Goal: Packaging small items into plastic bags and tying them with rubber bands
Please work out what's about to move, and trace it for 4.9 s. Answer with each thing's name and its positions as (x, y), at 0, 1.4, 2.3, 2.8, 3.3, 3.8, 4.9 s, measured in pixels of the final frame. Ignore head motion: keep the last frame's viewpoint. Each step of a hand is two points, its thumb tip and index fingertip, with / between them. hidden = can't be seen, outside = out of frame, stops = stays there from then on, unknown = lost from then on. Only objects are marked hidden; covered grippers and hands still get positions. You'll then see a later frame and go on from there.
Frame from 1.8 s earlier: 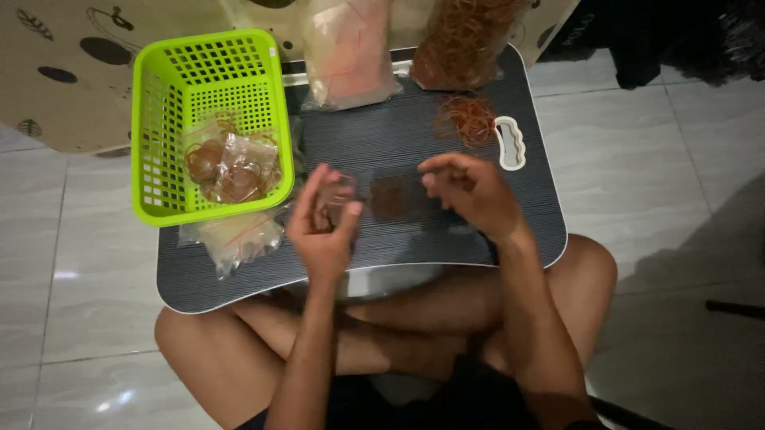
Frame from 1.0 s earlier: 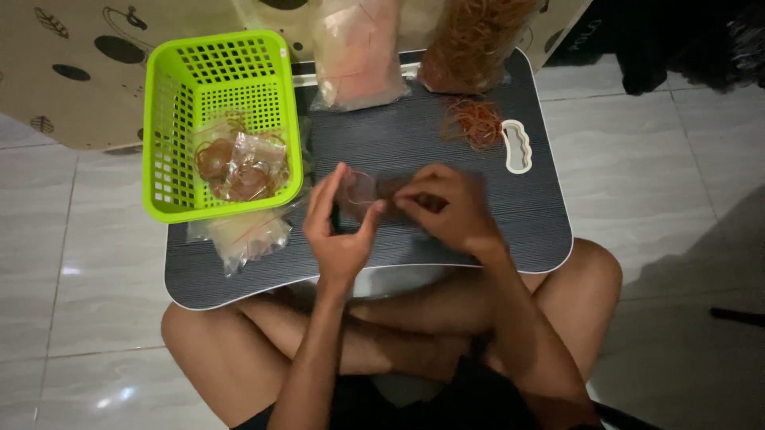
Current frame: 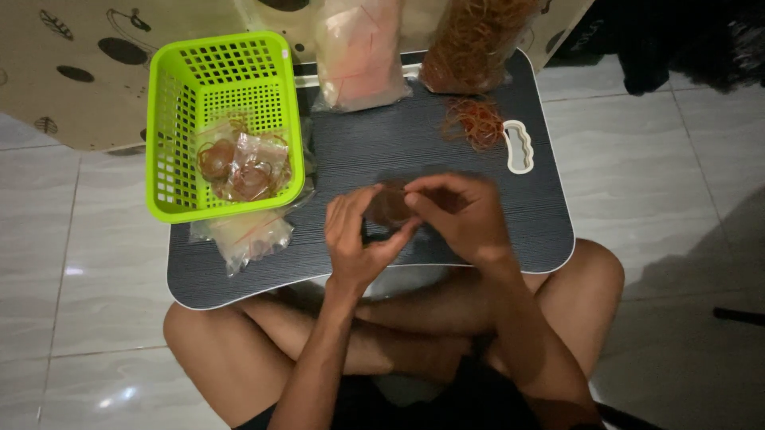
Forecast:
small clear zip bag: (387, 207) (384, 205) (398, 217) (400, 218) (395, 221) (337, 198) (393, 206)
left hand: (415, 218)/(378, 189) (410, 212)/(380, 172) (426, 228)/(408, 191) (423, 226)/(405, 189) (416, 226)/(403, 192) (353, 193)/(328, 168) (415, 216)/(393, 174)
right hand: (412, 198)/(408, 187) (428, 180)/(427, 174) (419, 208)/(418, 179) (430, 206)/(423, 150) (414, 207)/(399, 157) (412, 213)/(404, 202) (432, 186)/(427, 181)

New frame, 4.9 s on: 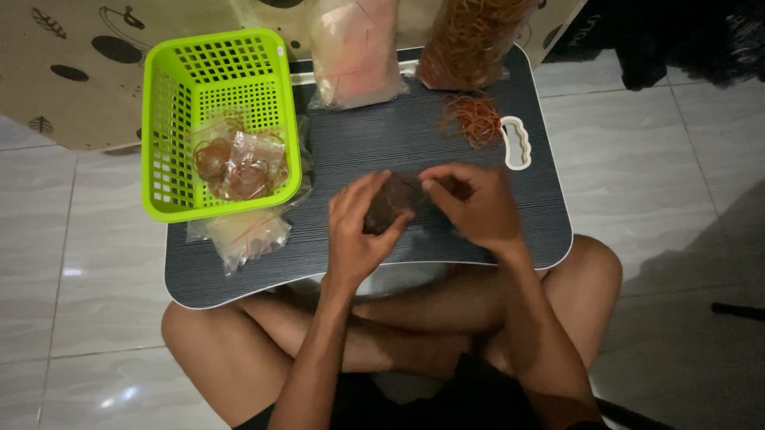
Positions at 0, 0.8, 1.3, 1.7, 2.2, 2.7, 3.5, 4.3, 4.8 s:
small clear zip bag: (390, 204) (394, 212) (394, 221) (345, 198) (380, 202) (388, 203) (397, 213) (372, 197) (378, 199)
left hand: (412, 215)/(389, 172) (412, 221)/(399, 184) (419, 228)/(406, 198) (364, 194)/(336, 169) (405, 207)/(381, 172) (411, 215)/(391, 171) (420, 228)/(408, 184) (387, 203)/(360, 165) (399, 209)/(373, 169)
right hand: (428, 184)/(424, 179) (420, 205)/(408, 159) (415, 198)/(387, 170) (426, 185)/(415, 166) (418, 197)/(414, 194) (444, 193)/(440, 193) (422, 203)/(409, 202) (427, 181)/(413, 180) (419, 194)/(413, 191)

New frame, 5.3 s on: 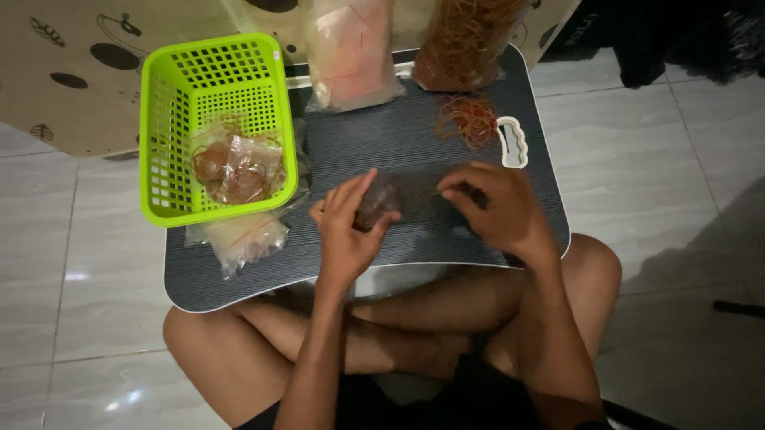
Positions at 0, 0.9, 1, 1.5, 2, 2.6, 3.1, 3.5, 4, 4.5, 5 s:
small clear zip bag: (377, 204) (381, 220) (380, 218) (326, 202) (351, 212) (373, 219) (390, 225) stops
left hand: (403, 216)/(374, 170) (411, 233)/(396, 185) (410, 232)/(395, 184) (320, 210)/(314, 172) (388, 221)/(346, 177) (403, 230)/(374, 185) (415, 241)/(400, 194) (412, 235)/(399, 192) (415, 234)/(403, 188) (403, 226)/(398, 191) (406, 228)/(399, 193)
right hand: (444, 193)/(437, 189) (404, 217)/(397, 202) (403, 217)/(397, 193) (424, 212)/(421, 201) (423, 201)/(425, 183) (448, 209)/(442, 201) (439, 204)/(433, 203) (422, 183)/(417, 160) (430, 173)/(417, 150) (420, 181)/(408, 156) (433, 183)/(428, 150)

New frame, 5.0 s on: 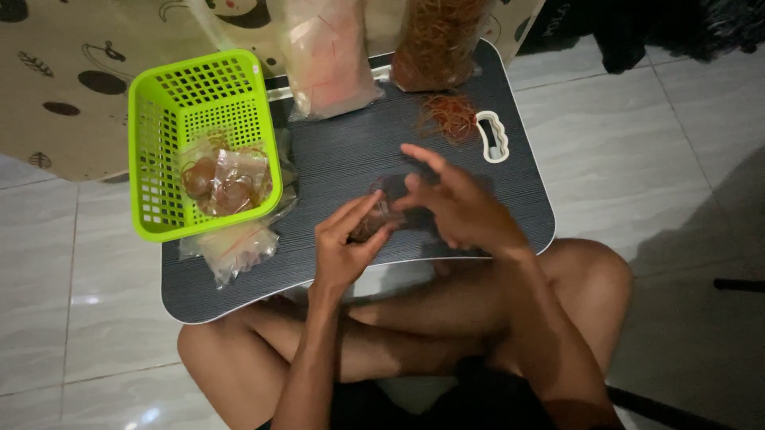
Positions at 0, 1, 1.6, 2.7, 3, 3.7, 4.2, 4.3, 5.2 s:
small clear zip bag: (374, 219) (368, 217) (371, 220) (357, 216) (344, 214) (368, 214) (368, 213) (368, 212) (361, 212)
left hand: (392, 226)/(381, 192) (391, 224)/(373, 189) (394, 229)/(381, 197) (379, 216)/(359, 183) (348, 208)/(338, 178) (374, 216)/(367, 183) (377, 218)/(370, 184) (375, 218)/(369, 183) (372, 215)/(356, 180)
right hand: (411, 179)/(406, 148) (420, 210)/(416, 181) (386, 212)/(386, 199) (415, 172)/(405, 154) (389, 208)/(381, 196) (401, 184)/(397, 176) (403, 173)/(400, 170) (405, 176)/(403, 171) (393, 183)/(391, 181)

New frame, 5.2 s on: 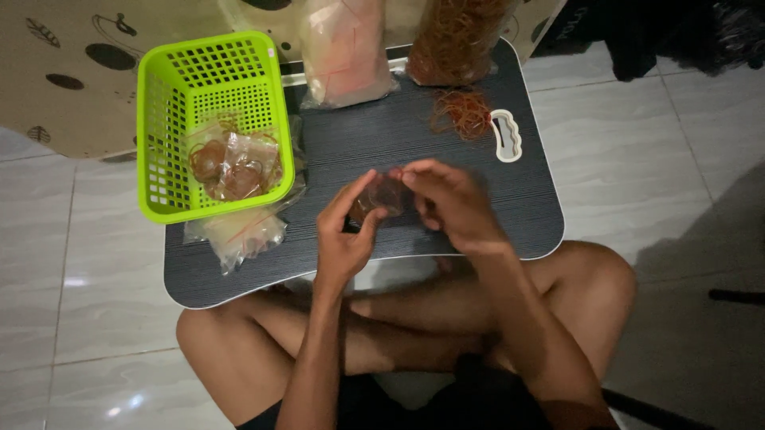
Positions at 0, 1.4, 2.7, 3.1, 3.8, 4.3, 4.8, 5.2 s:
small clear zip bag: (374, 203) (375, 204) (384, 215) (384, 213) (393, 217) (391, 216) (381, 225) (371, 208)
left hand: (385, 207)/(372, 170) (384, 206)/(373, 170) (412, 225)/(394, 175) (407, 222)/(391, 174) (411, 231)/(403, 181) (409, 232)/(401, 186) (403, 233)/(399, 203) (396, 208)/(373, 167)
right hand: (408, 175)/(405, 173) (400, 189)/(396, 186) (441, 172)/(441, 172) (445, 176)/(448, 178) (436, 191)/(430, 186) (408, 202)/(407, 174) (396, 197)/(380, 177) (429, 177)/(419, 160)

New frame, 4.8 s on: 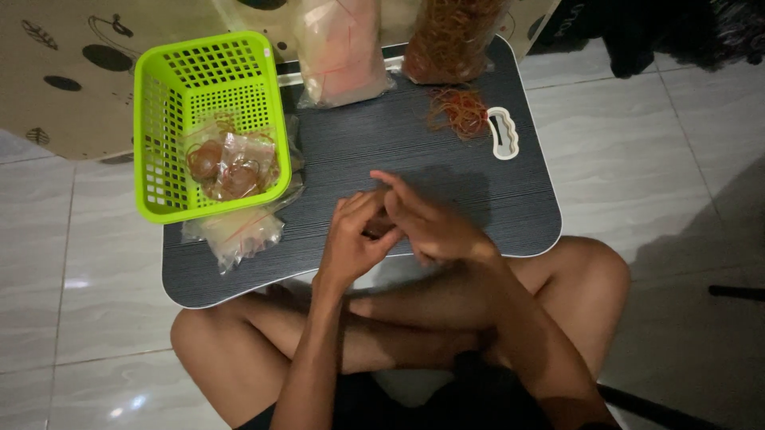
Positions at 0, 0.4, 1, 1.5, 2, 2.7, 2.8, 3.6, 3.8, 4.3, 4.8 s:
small clear zip bag: (379, 223) (369, 206) (379, 206) (388, 210) (385, 210) (384, 222) (385, 225) (380, 208) (383, 215) (382, 220) (383, 225)
left hand: (401, 231)/(397, 201) (394, 206)/(371, 165) (401, 216)/(382, 171) (412, 225)/(395, 176) (410, 222)/(389, 174) (406, 223)/(401, 191) (405, 226)/(402, 203) (397, 210)/(389, 193) (393, 203)/(394, 201) (384, 201)/(388, 195) (385, 201)/(395, 203)
right hand: (394, 194)/(378, 175) (427, 175)/(417, 158) (425, 173)/(424, 174) (412, 180)/(412, 177) (415, 179)/(411, 174) (396, 198)/(386, 162) (394, 194)/(384, 168) (407, 205)/(406, 197) (408, 201)/(405, 196) (400, 200)/(396, 194) (392, 205)/(392, 201)

